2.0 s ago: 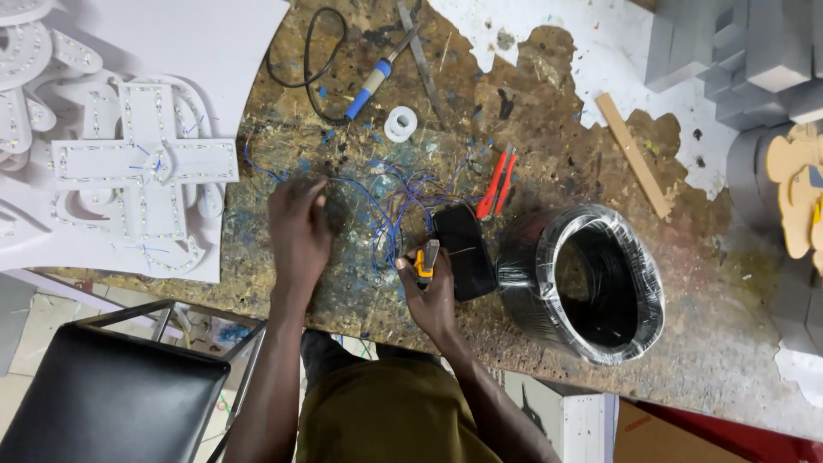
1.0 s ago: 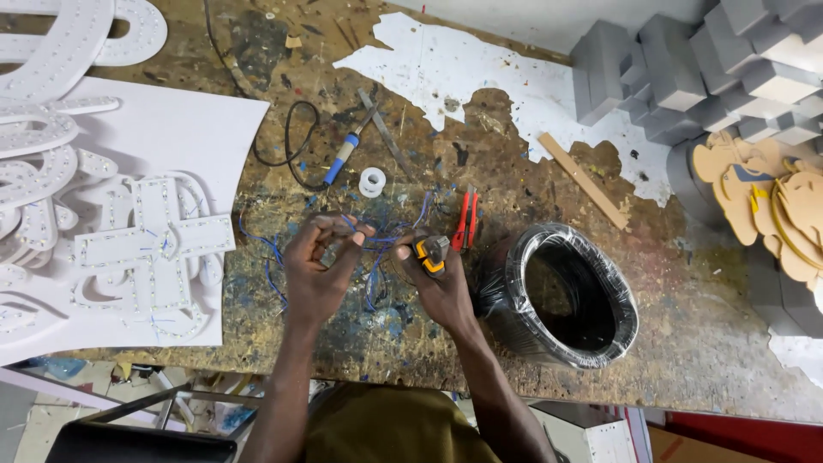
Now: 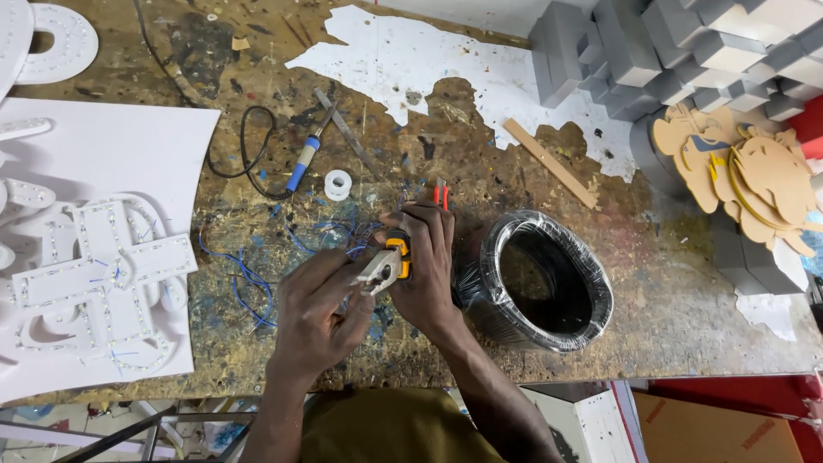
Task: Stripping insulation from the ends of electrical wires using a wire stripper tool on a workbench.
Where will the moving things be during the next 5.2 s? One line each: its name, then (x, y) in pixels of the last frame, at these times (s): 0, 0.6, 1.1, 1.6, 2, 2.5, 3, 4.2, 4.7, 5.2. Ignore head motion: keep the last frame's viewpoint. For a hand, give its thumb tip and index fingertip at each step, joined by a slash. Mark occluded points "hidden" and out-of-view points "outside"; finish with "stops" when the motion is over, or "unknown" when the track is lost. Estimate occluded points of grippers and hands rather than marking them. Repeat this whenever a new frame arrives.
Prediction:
yellow-handled pliers: (390, 264) (387, 270) (358, 273) (378, 280) (396, 265) (371, 271) (365, 271) (316, 242) (325, 249) (338, 250)
short blue wire: hidden hidden (308, 324) (267, 236) (318, 223) (327, 267) (323, 272) (274, 196) (260, 198) (198, 210)
left hand: (364, 280)/(382, 259) (361, 284)/(368, 270) (327, 284)/(332, 265) (274, 238)/(296, 252) (317, 243)/(338, 239) (305, 268)/(311, 287) (300, 271)/(306, 279) (269, 219)/(292, 220) (259, 220)/(286, 222) (209, 230)/(233, 224)
right hand: (378, 240)/(383, 218) (389, 254)/(383, 241) (333, 280)/(328, 264) (366, 269)/(370, 266) (378, 269)/(370, 255) (354, 298)/(339, 263) (346, 292)/(337, 274) (300, 255)/(302, 246) (304, 269)/(306, 247) (298, 259)/(314, 246)

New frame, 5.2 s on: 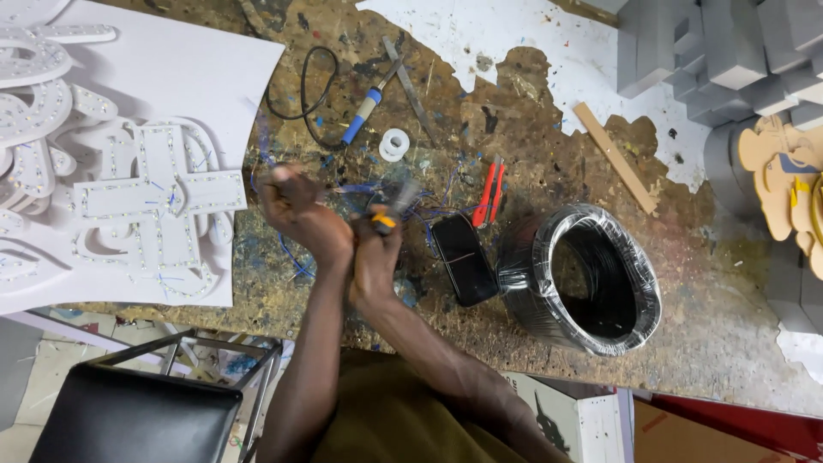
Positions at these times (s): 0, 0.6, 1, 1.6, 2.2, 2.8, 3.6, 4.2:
yellow-handled pliers: (391, 213) (366, 237) (373, 216) (406, 230) (512, 242) (444, 274) (435, 261) (433, 273)
short blue wire: (266, 152) (286, 158) (326, 164) (285, 154) hidden hidden hidden hidden
thin dark wire: hidden hidden hidden hidden hidden (395, 237) (419, 265) (414, 271)
left hand: (275, 174)/(297, 171) (297, 185)/(318, 190) (321, 198)/(339, 204) (281, 179)/(306, 197) (347, 240)/(361, 221) (376, 230)/(384, 230) (428, 269)/(432, 264) (417, 283)/(422, 290)
right hand: (351, 216)/(367, 206) (350, 243)/(341, 216) (350, 227)/(345, 212) (382, 218)/(392, 211) (483, 242)/(510, 227) (419, 272)/(419, 259) (423, 266)/(412, 219) (415, 238)/(421, 228)

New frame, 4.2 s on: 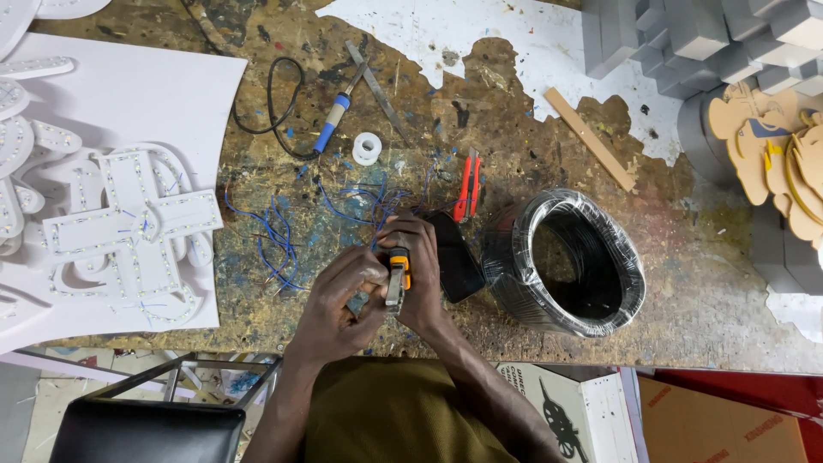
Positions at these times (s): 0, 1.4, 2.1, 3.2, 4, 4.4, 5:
yellow-handled pliers: (399, 274) (401, 236) (399, 240) (409, 236) (365, 209) (377, 232) (432, 248)
thin dark wire: (381, 274) (272, 170) (361, 230) (339, 227) (337, 165) (294, 153) (228, 205)
left hand: (384, 286)/(389, 292) (275, 176)/(291, 189) (334, 230)/(328, 249) (316, 235)/(307, 242) (336, 179)/(356, 188) (296, 159)/(320, 181) (236, 218)/(253, 224)
right hand: (374, 241)/(384, 230) (394, 216)/(393, 212) (377, 254)/(366, 214) (384, 247)/(383, 243) (341, 218)/(341, 218) (363, 220)/(370, 224) (411, 241)/(413, 229)

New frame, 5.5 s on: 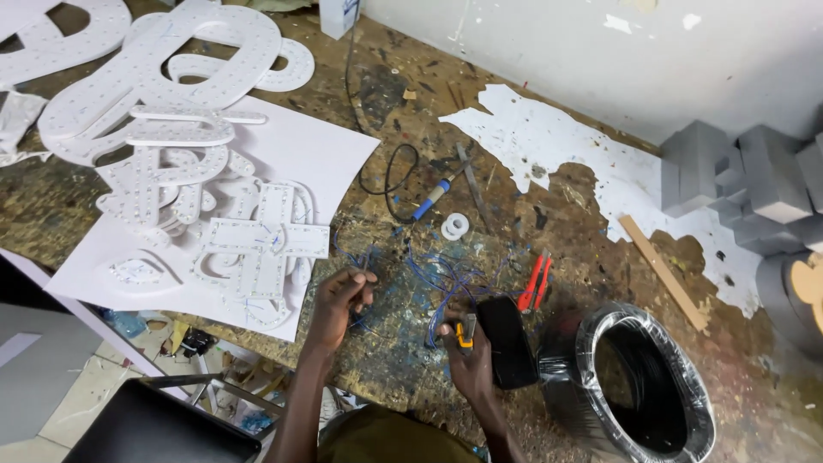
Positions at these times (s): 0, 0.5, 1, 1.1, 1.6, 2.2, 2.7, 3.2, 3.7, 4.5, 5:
yellow-handled pliers: (464, 333) (465, 333) (473, 339) (475, 339) (467, 365) (479, 361) (472, 370) (466, 349) (433, 315) (507, 334) (482, 324)
short blue wire: hidden hidden (403, 252) (405, 251) (424, 272) (425, 289) (401, 295) (379, 314) (414, 324) hidden hidden
left hand: (361, 276)/(375, 282) (355, 292)/(354, 280) (405, 265)/(400, 253) (407, 262)/(399, 250) (419, 269)/(414, 268) (405, 271)/(400, 275) (391, 267)/(383, 274) (375, 285)/(379, 274) (419, 325)/(423, 320) (497, 349)/(503, 338) (475, 327)/(471, 344)
right hand: (446, 329)/(444, 316) (442, 330)/(442, 321) (451, 332)/(443, 327) (452, 331)/(446, 325) (447, 352)/(445, 341) (456, 346)/(449, 344) (455, 350)/(447, 348) (448, 329)/(440, 329) (421, 310)/(421, 294) (502, 313)/(508, 310) (470, 320)/(479, 304)

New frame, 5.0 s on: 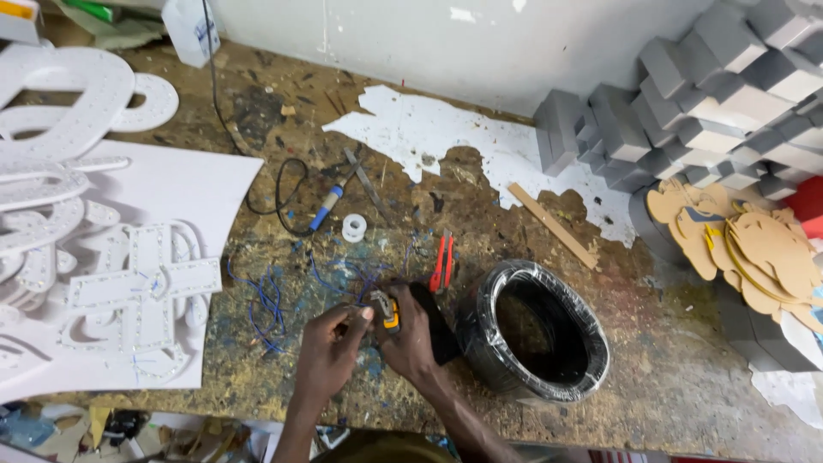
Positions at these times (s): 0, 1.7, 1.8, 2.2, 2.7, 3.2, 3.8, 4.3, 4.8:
yellow-handled pliers: (386, 311) hidden hidden (424, 336) (422, 352) (366, 313) (262, 306) (325, 297) (359, 293)
short blue wire: hidden (348, 275) (335, 270) (316, 272) (295, 280) (212, 282) (239, 291) (279, 283) (316, 275)
left hand: (370, 314)/(375, 332) (349, 287)/(364, 292) (347, 285)/(365, 290) (333, 279)/(345, 274) (303, 289)/(311, 278) (226, 296)/(242, 287) (238, 310)/(227, 323) (320, 303)/(307, 302) (338, 287)/(347, 276)

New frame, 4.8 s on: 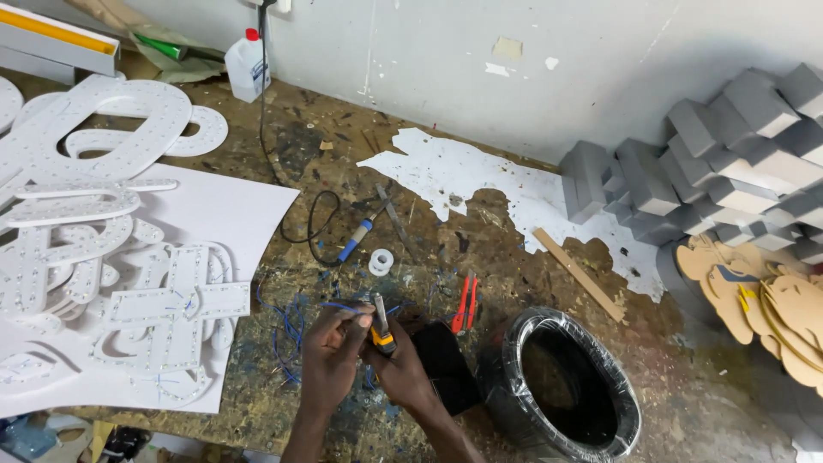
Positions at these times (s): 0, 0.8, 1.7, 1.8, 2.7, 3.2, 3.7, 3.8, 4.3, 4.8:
yellow-handled pliers: (382, 328) (342, 326) (578, 415) (614, 423) (588, 386) (463, 374) (410, 382) (408, 398) (402, 393) (462, 369)
short blue wire: (343, 307) (303, 291) (520, 334) (545, 341) hidden hidden hidden hidden hidden hidden
thin dark wire: hidden hidden hidden hidden hidden hidden (381, 334) (373, 340) (351, 326) (442, 333)
left hand: (364, 321)/(373, 311) (303, 297)/(320, 303) (521, 343)/(533, 359) (547, 346)/(558, 360) (472, 299)/(466, 284) (353, 325)/(354, 311) (373, 339)/(375, 344) (365, 340)/(370, 341) (343, 329)/(348, 330) (415, 348)/(420, 347)
right hand: (358, 340)/(354, 323) (315, 333)/(314, 327) (562, 395)/(552, 368) (596, 401)/(588, 373) (566, 374)/(554, 355) (446, 370)/(435, 352) (392, 376)/(396, 365) (391, 381)/(397, 373) (383, 386)/(393, 365) (436, 378)/(431, 359)

